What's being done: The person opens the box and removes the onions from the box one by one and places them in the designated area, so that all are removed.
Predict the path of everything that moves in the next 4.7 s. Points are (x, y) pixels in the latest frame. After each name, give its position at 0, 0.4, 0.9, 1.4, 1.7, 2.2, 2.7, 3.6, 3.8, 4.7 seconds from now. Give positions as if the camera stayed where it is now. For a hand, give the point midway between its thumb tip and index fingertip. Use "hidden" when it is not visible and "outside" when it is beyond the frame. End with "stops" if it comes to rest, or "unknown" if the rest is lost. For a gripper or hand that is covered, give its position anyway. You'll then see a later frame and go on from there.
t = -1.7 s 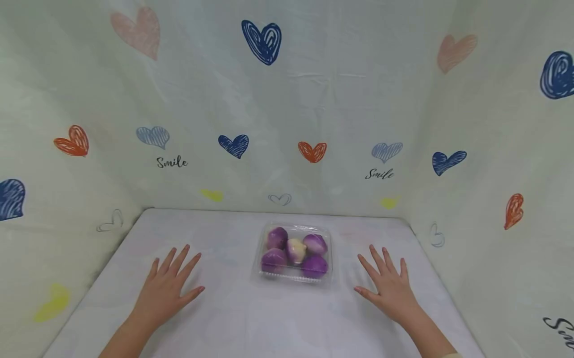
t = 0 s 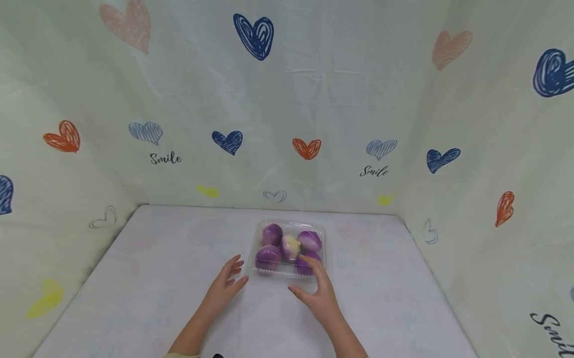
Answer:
clear plastic clamshell box: (289, 249) (289, 249) (292, 252) (297, 256) stops
white and purple onion: (290, 247) (290, 247) (290, 247) (295, 254) stops
left hand: (240, 268) (244, 270) (247, 278) (257, 289) (262, 292) (263, 292) (266, 286) stops
right hand: (292, 274) (282, 280) (274, 288) (277, 297) (275, 302) stops

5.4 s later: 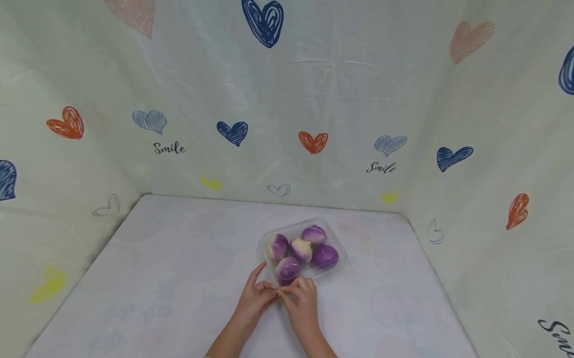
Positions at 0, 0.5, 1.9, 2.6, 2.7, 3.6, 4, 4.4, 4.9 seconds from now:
clear plastic clamshell box: (302, 253) (295, 259) (268, 264) (267, 264) (267, 264) (262, 261) (255, 259) (246, 256) (238, 252)
white and purple onion: (301, 251) (293, 255) (271, 261) (269, 260) (269, 261) (265, 257) (258, 255) (249, 252) (241, 249)
left hand: (268, 281) (253, 281) (218, 279) (217, 280) (218, 279) (214, 278) (206, 276) (196, 273) (189, 267)
right hand: (274, 296) (282, 297) (302, 297) (298, 305) (299, 305) (294, 301) (285, 300) (273, 295) (264, 291)

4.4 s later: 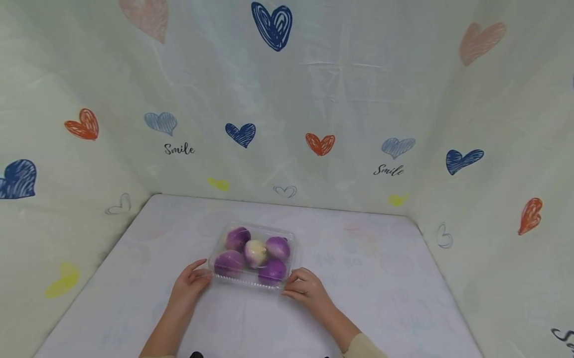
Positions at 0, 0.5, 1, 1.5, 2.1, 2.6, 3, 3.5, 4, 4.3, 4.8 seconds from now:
clear plastic clamshell box: (252, 257) (244, 252) (242, 251) (242, 251) (241, 251) (241, 251) (240, 251) (242, 249) (243, 247) (243, 244) (243, 242)
left hand: (203, 272) (196, 266) (196, 263) (195, 263) (196, 263) (195, 265) stops
right hand: (279, 296) (270, 291) (267, 290) (266, 288) (265, 283) (270, 273) (273, 256) (279, 233) (282, 216) (285, 203) (288, 189)

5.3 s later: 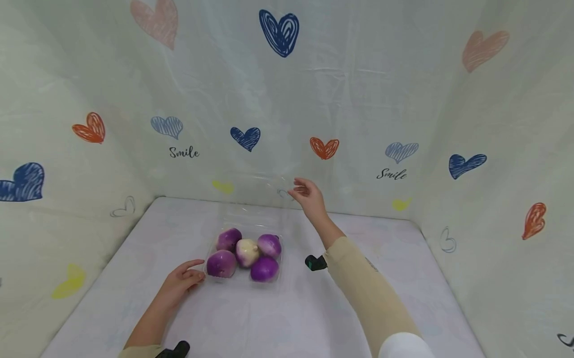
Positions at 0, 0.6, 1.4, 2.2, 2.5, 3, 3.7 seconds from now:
right hand: (289, 186) (287, 191) (271, 218) (251, 250) (247, 252) (242, 255) (241, 255)

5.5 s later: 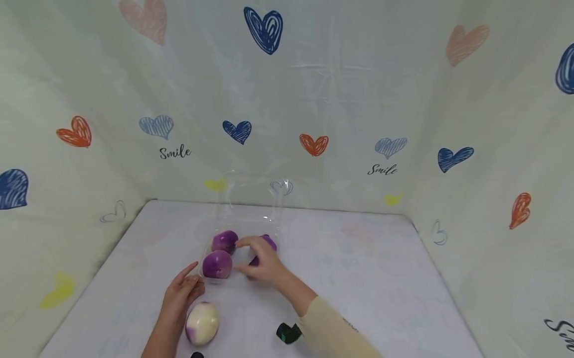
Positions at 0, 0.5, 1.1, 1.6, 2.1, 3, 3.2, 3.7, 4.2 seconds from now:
white and purple onion: (202, 323) (221, 327) (231, 311) (239, 306) (257, 281) (293, 252) (298, 249) (300, 241) (299, 238)
right hand: (228, 266) (206, 339) (217, 317) (223, 308) (245, 282) (292, 252) (297, 250) (300, 242) (299, 238)

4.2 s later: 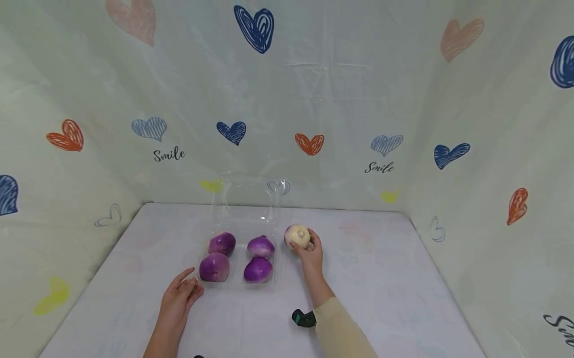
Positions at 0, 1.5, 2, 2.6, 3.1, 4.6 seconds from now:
right hand: (297, 238) (298, 241) (298, 241) (304, 244) (303, 248) (252, 270)

